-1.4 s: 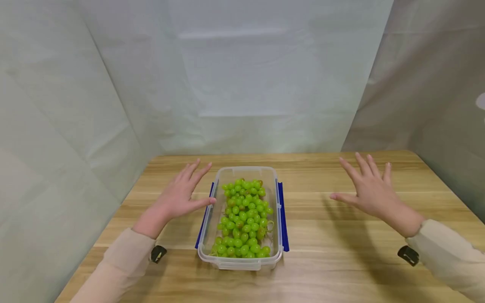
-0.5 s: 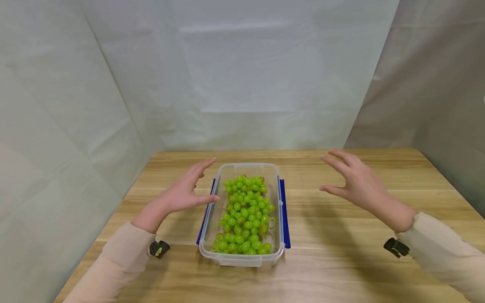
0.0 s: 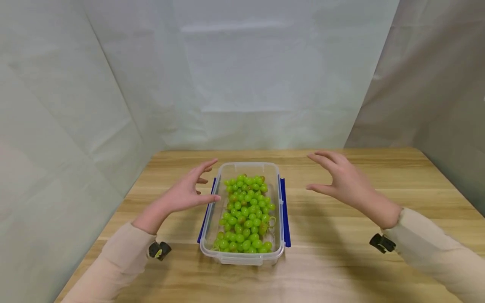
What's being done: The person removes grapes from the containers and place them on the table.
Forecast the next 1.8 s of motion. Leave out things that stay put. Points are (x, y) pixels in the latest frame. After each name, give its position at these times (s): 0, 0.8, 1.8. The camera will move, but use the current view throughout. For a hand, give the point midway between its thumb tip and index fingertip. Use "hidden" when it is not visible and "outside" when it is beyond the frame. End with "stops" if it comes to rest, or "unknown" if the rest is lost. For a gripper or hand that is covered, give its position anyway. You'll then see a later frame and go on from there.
left hand: (210, 178) (205, 182) (204, 190)
right hand: (300, 172) (276, 179) (252, 196)

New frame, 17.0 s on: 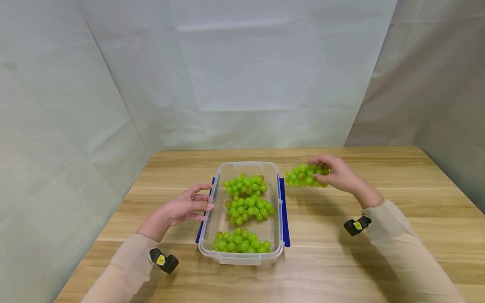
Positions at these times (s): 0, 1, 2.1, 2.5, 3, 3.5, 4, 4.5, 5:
right hand: (304, 170) (306, 174) (314, 176) (315, 175) (316, 176) (315, 177) (314, 176) (313, 177) (312, 182)

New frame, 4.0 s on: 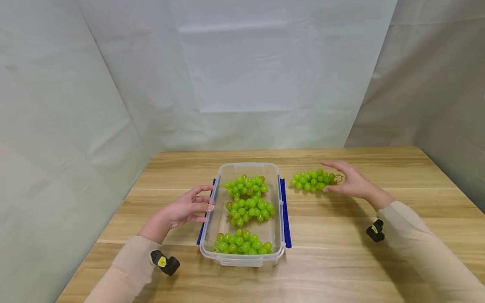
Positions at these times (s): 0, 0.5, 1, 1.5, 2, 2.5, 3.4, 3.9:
right hand: (315, 176) (313, 178) (313, 183) (306, 186) (298, 188) (288, 195) (270, 208) (256, 212)

